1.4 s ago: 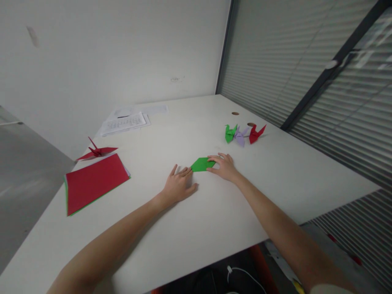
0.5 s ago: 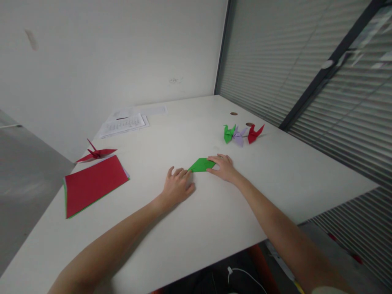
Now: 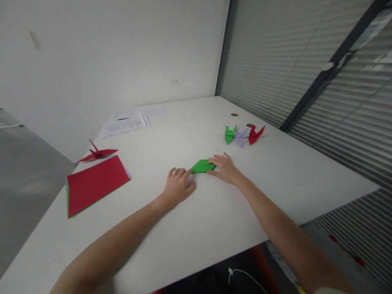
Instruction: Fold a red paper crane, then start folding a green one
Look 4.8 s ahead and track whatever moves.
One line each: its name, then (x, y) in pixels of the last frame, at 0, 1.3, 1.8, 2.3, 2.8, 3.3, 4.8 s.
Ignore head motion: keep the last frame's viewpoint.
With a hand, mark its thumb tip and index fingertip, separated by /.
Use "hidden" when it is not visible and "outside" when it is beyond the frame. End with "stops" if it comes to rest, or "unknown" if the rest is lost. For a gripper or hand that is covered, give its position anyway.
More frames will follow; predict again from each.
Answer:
partly folded green paper: (203, 167) (190, 168) (192, 171) (190, 171) (189, 166) (186, 164) (197, 171)
left hand: (194, 182)/(193, 172) (192, 170)/(181, 156) (193, 172)/(191, 168) (192, 173)/(186, 173) (184, 175)/(186, 160) (180, 166)/(180, 157) (192, 179)/(196, 180)
right hand: (207, 171)/(207, 164) (192, 170)/(194, 161) (193, 170)/(194, 167) (193, 174)/(197, 168) (198, 169)/(196, 169) (195, 174)/(192, 175) (196, 184)/(197, 186)

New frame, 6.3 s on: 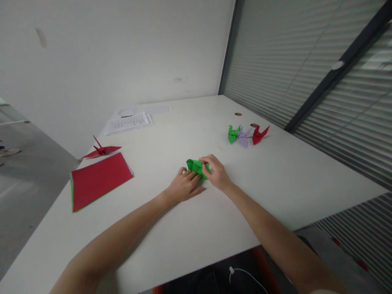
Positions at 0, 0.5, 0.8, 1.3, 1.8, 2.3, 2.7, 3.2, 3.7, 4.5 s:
partly folded green paper: (198, 168) (192, 166) (193, 168) (201, 169) (197, 172) (194, 172) (193, 174) (192, 173) (192, 171) (194, 170)
left hand: (204, 189)/(203, 183) (202, 187)/(198, 180) (203, 188)/(197, 181) (202, 186)/(204, 181) (200, 185)/(197, 182) (194, 175)/(194, 177) (186, 158)/(187, 169) (184, 162)/(185, 162) (185, 157)/(188, 159) (186, 158)/(183, 155)
right hand: (204, 165)/(197, 161) (196, 170)/(196, 173) (198, 170)/(196, 171) (208, 163)/(205, 160) (198, 182)/(193, 159) (200, 178)/(194, 168) (201, 177)/(194, 169) (201, 178)/(192, 170) (198, 178)/(194, 165) (194, 182)/(194, 159)

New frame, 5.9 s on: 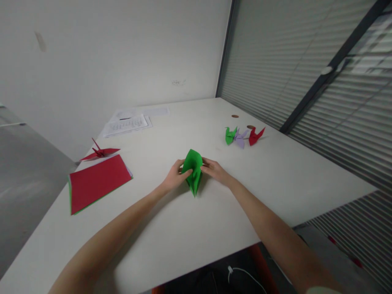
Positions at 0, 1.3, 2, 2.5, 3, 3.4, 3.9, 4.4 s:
left hand: (192, 169)/(191, 163) (202, 180)/(191, 156) (196, 172)/(187, 153) (196, 172)/(188, 154) (195, 172)/(188, 155) (194, 172)/(189, 157) (190, 164)/(192, 160) (198, 173)/(193, 164)
right hand: (199, 169)/(193, 159) (200, 166)/(201, 160) (195, 166)/(193, 168) (193, 168)/(192, 168) (193, 169)/(192, 166) (192, 169)/(195, 168) (201, 163)/(204, 160) (200, 169)/(202, 165)

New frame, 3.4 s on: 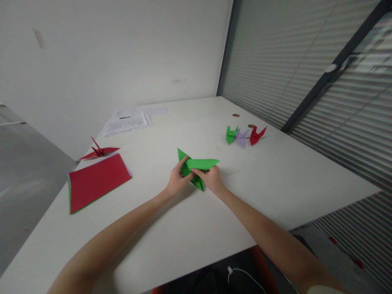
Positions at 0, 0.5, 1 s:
left hand: (194, 172)/(189, 157) (190, 164)/(192, 160) (198, 173)/(193, 164)
right hand: (192, 169)/(195, 168) (201, 163)/(204, 160) (200, 169)/(202, 165)

